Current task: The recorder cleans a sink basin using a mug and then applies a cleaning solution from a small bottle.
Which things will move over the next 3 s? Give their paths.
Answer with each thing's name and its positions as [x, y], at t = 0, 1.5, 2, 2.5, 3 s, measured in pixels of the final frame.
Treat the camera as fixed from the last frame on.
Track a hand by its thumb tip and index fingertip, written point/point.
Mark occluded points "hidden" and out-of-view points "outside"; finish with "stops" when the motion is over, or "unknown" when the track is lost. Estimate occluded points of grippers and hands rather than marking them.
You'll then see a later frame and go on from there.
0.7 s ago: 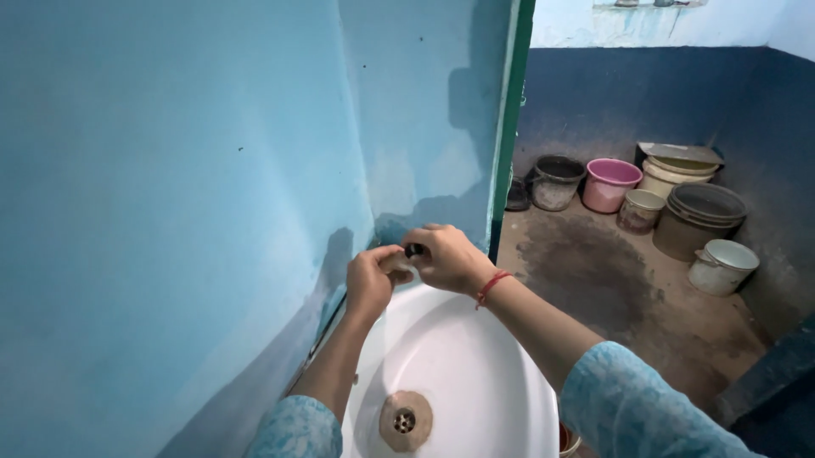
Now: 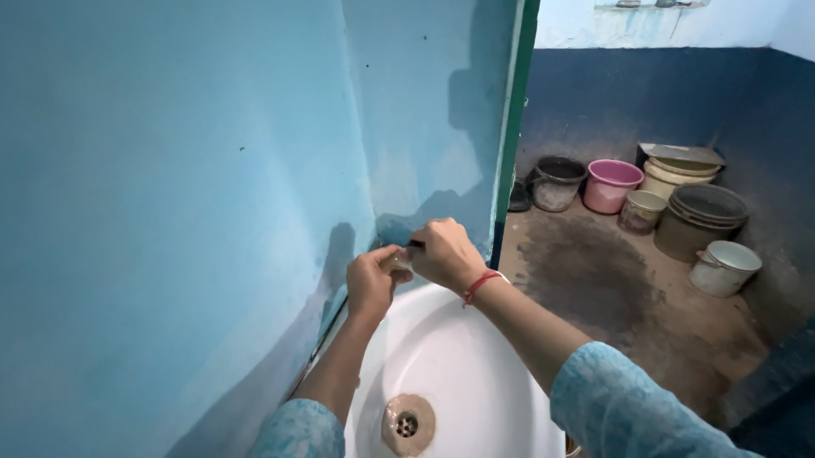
left hand: [401, 262]/[408, 252] [382, 277]/[379, 240] [384, 304]/[377, 273] [370, 382]/[378, 358] [376, 452]/[379, 429]
right hand: [407, 252]/[417, 250] [408, 279]/[417, 267] [429, 302]/[430, 285] [433, 367]/[429, 348] outside/[484, 433]

